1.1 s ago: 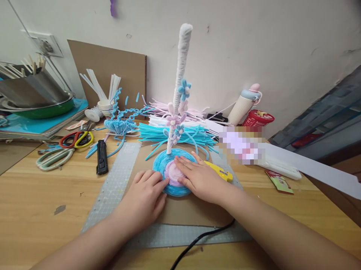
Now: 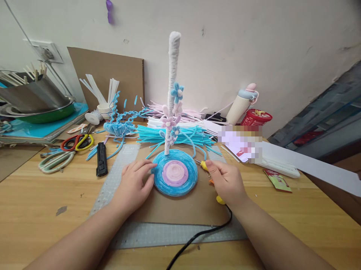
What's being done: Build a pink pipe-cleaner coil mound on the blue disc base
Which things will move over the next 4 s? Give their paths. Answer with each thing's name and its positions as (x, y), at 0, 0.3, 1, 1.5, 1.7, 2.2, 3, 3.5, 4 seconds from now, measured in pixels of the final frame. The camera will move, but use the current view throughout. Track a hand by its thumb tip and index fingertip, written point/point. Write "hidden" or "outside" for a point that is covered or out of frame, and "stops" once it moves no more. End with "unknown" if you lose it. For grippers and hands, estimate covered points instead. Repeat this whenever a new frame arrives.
yellow hot glue gun: (213, 175) (213, 175) (213, 175) (224, 177) (233, 180) (228, 181) (119, 194) (39, 204) (39, 204)
left hand: (153, 175)/(157, 169) (191, 182)/(197, 163) (198, 172)/(202, 155) (198, 170)/(203, 157) (203, 164)/(207, 153) (180, 227)/(184, 210) unknown
right hand: (206, 163)/(218, 180) (221, 159)/(220, 176) (231, 150)/(231, 167) (220, 182)/(233, 198) (228, 184)/(243, 204) (229, 196)/(236, 212) (181, 191)/(153, 209) (213, 188)/(168, 187) (210, 160)/(179, 162)

